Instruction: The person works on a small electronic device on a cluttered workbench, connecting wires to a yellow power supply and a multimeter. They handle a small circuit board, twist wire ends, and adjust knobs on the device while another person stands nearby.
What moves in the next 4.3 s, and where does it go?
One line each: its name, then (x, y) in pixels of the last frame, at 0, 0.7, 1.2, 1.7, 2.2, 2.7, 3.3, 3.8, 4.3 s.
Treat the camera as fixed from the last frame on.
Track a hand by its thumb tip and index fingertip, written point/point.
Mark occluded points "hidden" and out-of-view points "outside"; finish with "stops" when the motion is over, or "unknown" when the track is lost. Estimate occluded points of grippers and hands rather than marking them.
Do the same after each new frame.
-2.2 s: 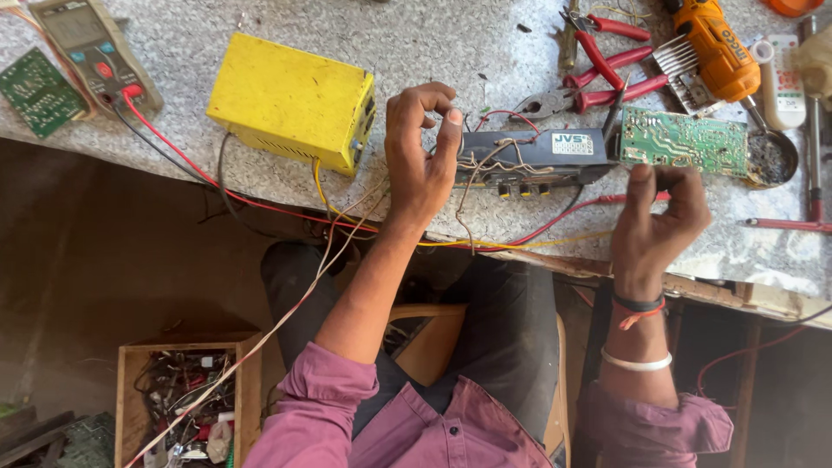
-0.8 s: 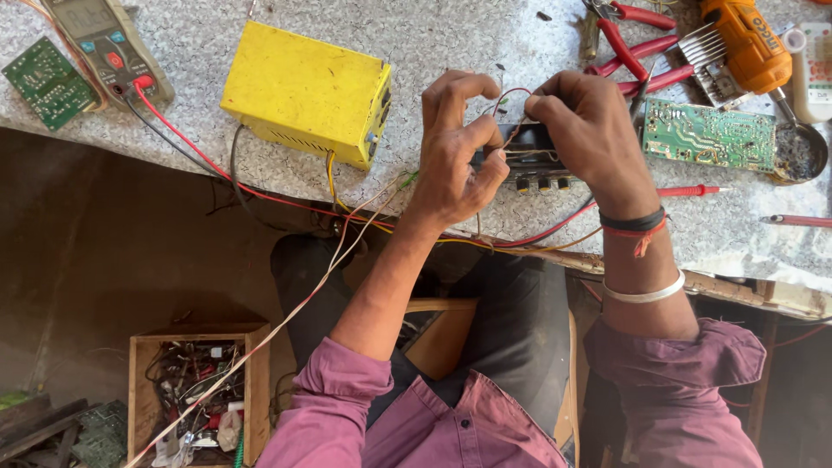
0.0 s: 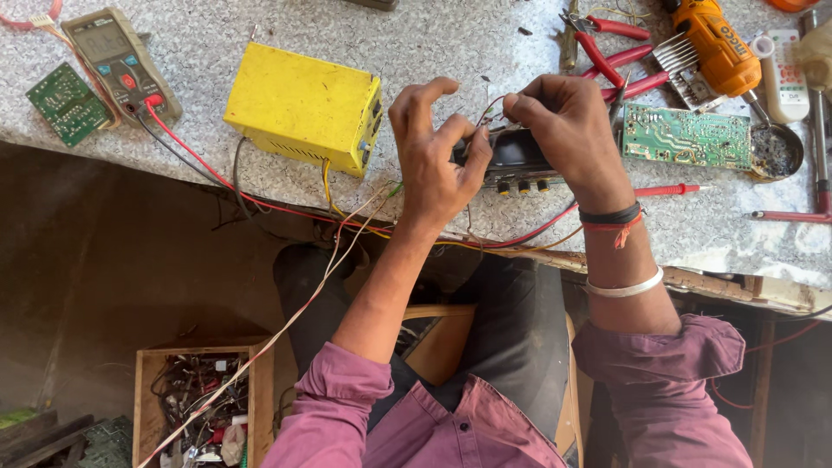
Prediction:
left hand: (488, 135)/(473, 141) (498, 136)/(486, 135) (492, 146)/(478, 144) (483, 138)/(470, 141) (493, 142)/(480, 145) (488, 133)/(476, 137) (446, 132)/(439, 128) (430, 231)/(426, 223) (421, 222)/(403, 202)
right hand: (509, 100)/(512, 114) (509, 112)/(508, 113) (503, 115)/(502, 116) (501, 118)/(496, 102) (504, 119)/(504, 108) (510, 124)/(511, 117) (521, 96)/(524, 79) (559, 115)/(545, 98) (504, 154)/(510, 146)

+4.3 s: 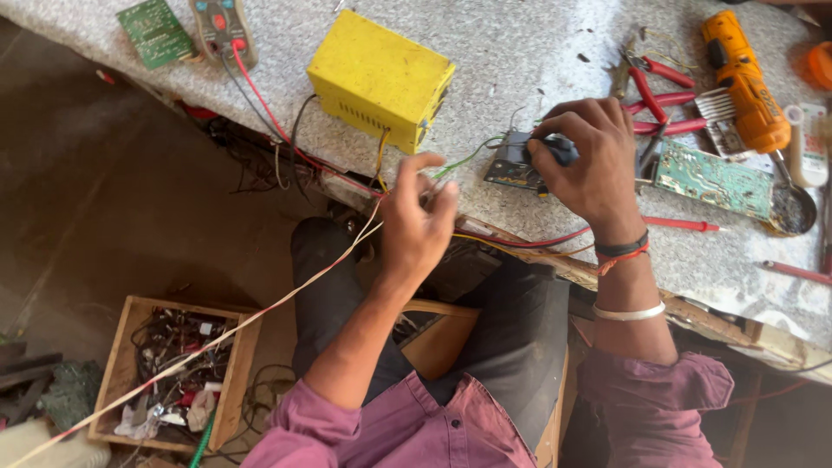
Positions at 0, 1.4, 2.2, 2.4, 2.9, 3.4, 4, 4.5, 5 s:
black JVS car stereo with yellow knobs: (523, 164) (523, 164) (523, 164) (523, 164) (523, 164) (523, 164) (523, 164) (523, 164) (579, 144)
long white and red twin wire: (247, 322) (268, 279) (327, 307) (330, 301) (369, 277) (379, 277) stops
left hand: (450, 186)/(437, 164) (416, 221)/(395, 248) (435, 227)/(410, 228) (422, 229)/(405, 247) (435, 248)/(414, 273) (372, 257)/(324, 232) (447, 288)/(436, 267) (501, 191)/(493, 154) (495, 163)/(486, 142)
right hand: (535, 141)/(543, 135) (452, 161)/(451, 156) (456, 164)/(458, 160) (453, 161)/(457, 160) (462, 165)/(461, 167) (478, 172)/(492, 135) (515, 235)/(502, 228) (644, 200)/(656, 186) (613, 194)/(633, 189)

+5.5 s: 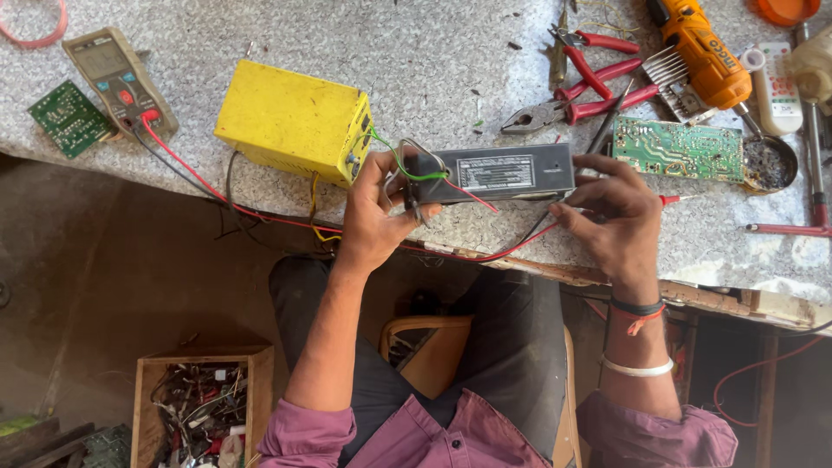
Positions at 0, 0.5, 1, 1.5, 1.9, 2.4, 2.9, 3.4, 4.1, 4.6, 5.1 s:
black JVS car stereo with yellow knobs: (491, 174) (501, 185) (501, 191) (505, 186) (499, 188) (505, 180) stops
left hand: (441, 208)/(415, 155) (441, 213)/(427, 154) (425, 200)/(437, 171) (421, 184)/(434, 166) (418, 183)/(431, 169) (425, 198)/(422, 137) (423, 210)/(431, 147) (439, 203)/(440, 150) (441, 214)/(445, 175) (437, 199)/(449, 170) (448, 214)/(454, 174)
right hand: (553, 210)/(568, 198) (554, 217)/(594, 139) (550, 206)/(578, 164) (542, 205)/(573, 158) (540, 206)/(570, 161) (557, 199)/(589, 183) (547, 205)/(586, 133) (533, 218)/(559, 153) (532, 215)/(558, 154) (537, 211)/(561, 154) (538, 209)/(563, 152)

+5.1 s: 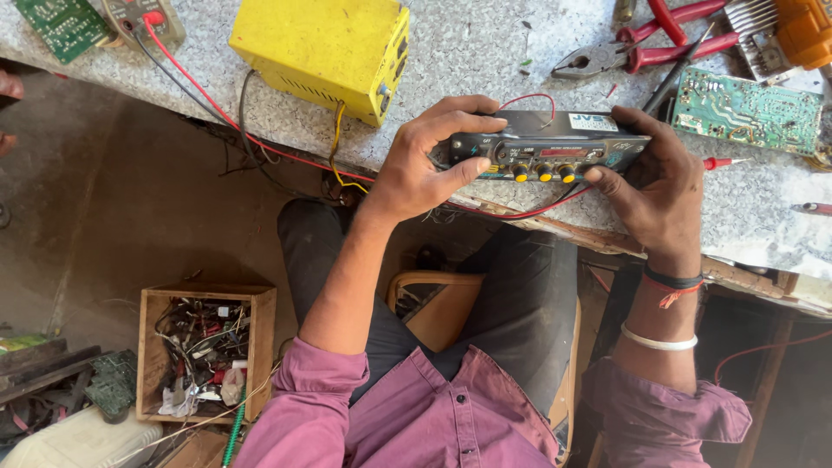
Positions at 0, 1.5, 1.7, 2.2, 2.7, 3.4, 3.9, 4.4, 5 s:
left hand: (489, 169)/(502, 125) (489, 167)/(507, 131) (489, 171)/(508, 133) (471, 174)/(467, 144) (466, 169)/(454, 144) (489, 147)/(458, 131) (488, 158)/(463, 123) stops

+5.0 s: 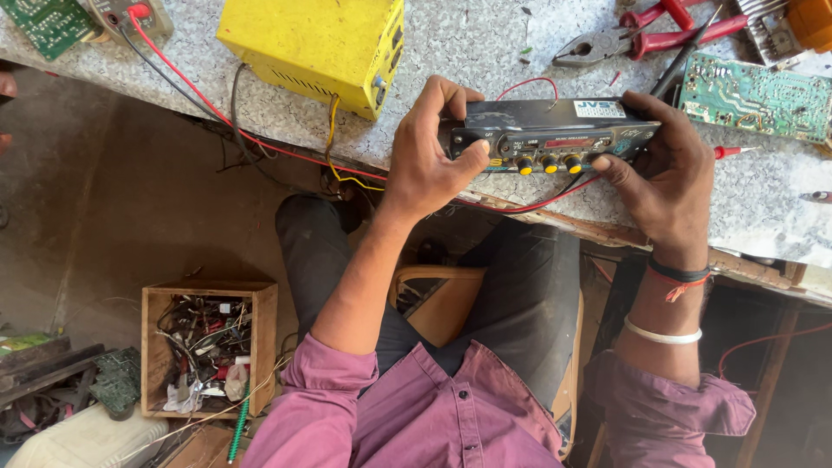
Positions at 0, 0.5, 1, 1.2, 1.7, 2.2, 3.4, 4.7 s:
left hand: (484, 149)/(457, 116) (487, 158)/(463, 113) (469, 142)/(459, 120) (471, 130)/(458, 114) (468, 123)/(455, 111) (472, 123)/(459, 112) (472, 124)/(458, 111) (461, 124)/(448, 109)
right hand: (592, 161)/(630, 101) (598, 162)/(634, 104) (599, 163)/(636, 103) (604, 161)/(640, 100) (622, 175)/(656, 94) (631, 171)/(652, 97) (635, 171)/(648, 101) (625, 164)/(643, 94)

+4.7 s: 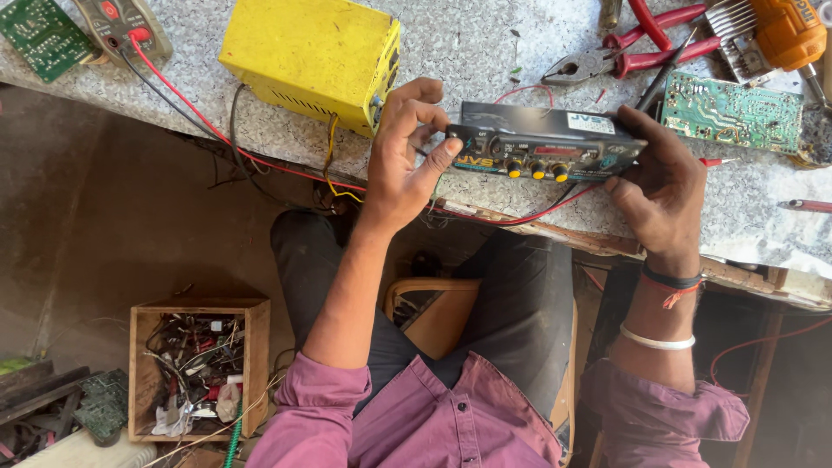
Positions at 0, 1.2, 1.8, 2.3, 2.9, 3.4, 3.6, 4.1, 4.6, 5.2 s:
black JVS car stereo with yellow knobs: (541, 143) (551, 139) (551, 129) (546, 135) (547, 136) (549, 137) (554, 137) (557, 132) stops
left hand: (459, 141)/(446, 127) (467, 148)/(454, 133) (467, 133)/(457, 124) (459, 138)/(449, 127) (459, 138)/(450, 129) (462, 138)/(456, 124) (466, 137)/(462, 124) (465, 134)/(468, 119) (463, 134)/(467, 118) (457, 135)/(460, 119)
right hand: (614, 177)/(628, 111) (616, 166)/(653, 116) (620, 155)/(658, 133) (616, 169)/(654, 122) (617, 169)/(655, 122) (618, 171)/(658, 120) (624, 168)/(662, 121) (628, 162)/(663, 120) (628, 158)/(663, 117) (623, 158)/(656, 118)

